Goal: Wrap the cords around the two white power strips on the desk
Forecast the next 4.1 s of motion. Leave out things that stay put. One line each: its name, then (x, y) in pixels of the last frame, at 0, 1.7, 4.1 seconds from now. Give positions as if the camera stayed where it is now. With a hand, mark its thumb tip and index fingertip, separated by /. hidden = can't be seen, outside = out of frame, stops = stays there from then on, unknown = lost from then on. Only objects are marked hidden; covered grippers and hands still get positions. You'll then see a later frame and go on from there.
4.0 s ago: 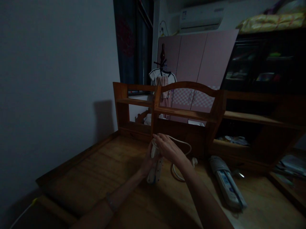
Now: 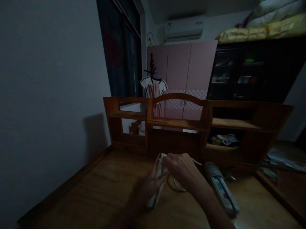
white power strip with cord: (157, 181) (145, 173) (167, 180)
left hand: (166, 175)/(163, 162) (148, 164)/(144, 161) unknown
right hand: (169, 165)/(166, 166) (171, 178)/(167, 173) (177, 175)/(173, 180)

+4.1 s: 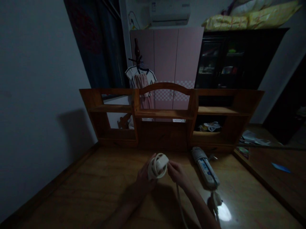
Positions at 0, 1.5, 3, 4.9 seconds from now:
white power strip with cord: (157, 168) (147, 164) (139, 162) (160, 175)
right hand: (166, 162)/(162, 167) (158, 166)/(158, 169) (157, 152)/(156, 154) (148, 171)/(150, 168)

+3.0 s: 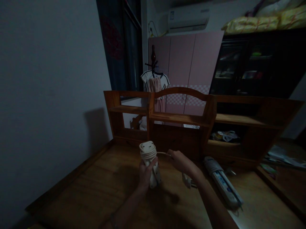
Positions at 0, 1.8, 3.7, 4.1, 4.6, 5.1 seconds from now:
white power strip with cord: (151, 165) (172, 182) (161, 172) (162, 175) (164, 178) (164, 177)
left hand: (156, 158)/(153, 157) (182, 195)/(177, 178) (166, 168)/(165, 167) (165, 167)/(167, 171) (168, 171)/(168, 168) (168, 170)/(167, 165)
right hand: (170, 157)/(168, 159) (161, 175)/(164, 173) (170, 163)/(168, 165) (172, 172)/(174, 167) (175, 174)/(177, 167) (175, 181)/(176, 175)

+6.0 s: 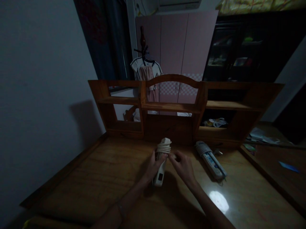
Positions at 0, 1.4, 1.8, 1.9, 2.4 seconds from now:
white power strip with cord: (162, 162) (251, 172) (252, 167) (250, 166) (242, 161)
right hand: (171, 155)/(174, 161) (258, 169)/(255, 168) (259, 164)/(260, 168) unknown

